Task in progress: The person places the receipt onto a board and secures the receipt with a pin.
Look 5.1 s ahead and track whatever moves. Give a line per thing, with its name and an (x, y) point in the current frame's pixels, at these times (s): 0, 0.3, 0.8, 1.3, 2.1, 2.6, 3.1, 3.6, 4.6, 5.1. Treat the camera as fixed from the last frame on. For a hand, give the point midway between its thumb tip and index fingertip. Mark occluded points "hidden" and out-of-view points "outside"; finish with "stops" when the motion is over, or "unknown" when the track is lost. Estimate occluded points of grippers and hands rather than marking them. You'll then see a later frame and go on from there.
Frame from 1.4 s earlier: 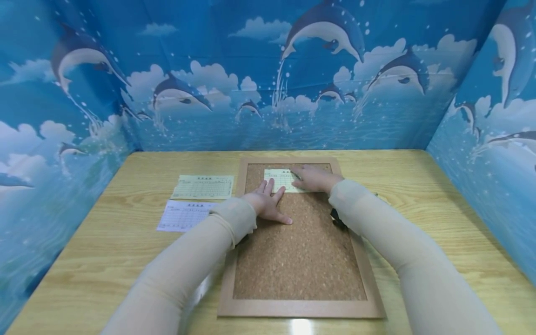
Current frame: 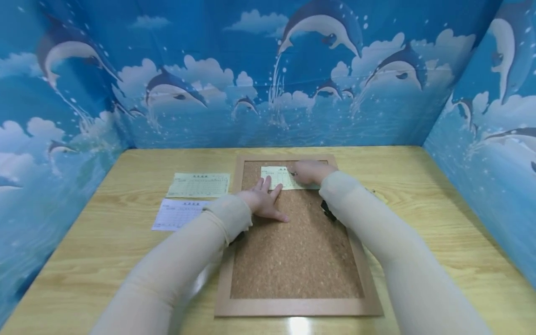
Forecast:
right hand: (288, 172) (288, 171) (288, 172) (292, 170) (303, 186) (294, 192) (285, 202) (270, 214) (237, 217) (229, 218)

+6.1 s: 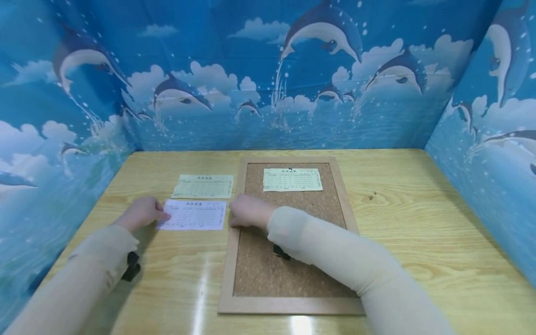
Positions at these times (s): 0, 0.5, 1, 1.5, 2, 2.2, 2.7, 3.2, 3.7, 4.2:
white paper receipt: (193, 215) (190, 218) (188, 215) (190, 208) (192, 211) (193, 208) (199, 206) (204, 211) (213, 211) (220, 210)
left hand: (162, 219) (164, 219) (162, 219) (166, 211) (166, 210) (168, 213) (170, 211) (173, 213) (182, 213) (189, 212)
right hand: (233, 223) (234, 221) (227, 215) (219, 209) (225, 210) (227, 206) (232, 202) (237, 207) (246, 205) (253, 206)

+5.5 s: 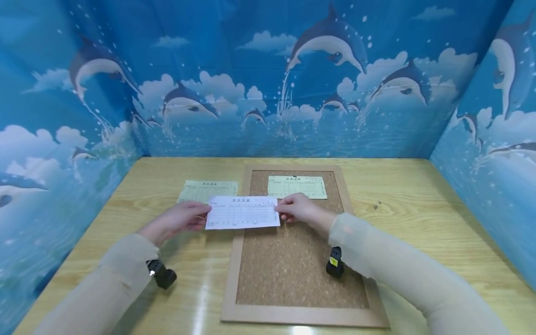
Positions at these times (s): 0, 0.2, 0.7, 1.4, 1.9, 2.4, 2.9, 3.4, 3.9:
white paper receipt: (243, 212) (245, 211) (254, 211) (266, 209) (272, 208) (280, 209) (288, 209) (296, 211) (296, 213)
left hand: (211, 210) (213, 210) (222, 211) (232, 209) (240, 207) (247, 208) (256, 208) (263, 212) (266, 211)
right hand: (274, 211) (277, 210) (285, 209) (296, 208) (303, 207) (310, 208) (318, 208) (325, 209) (326, 211)

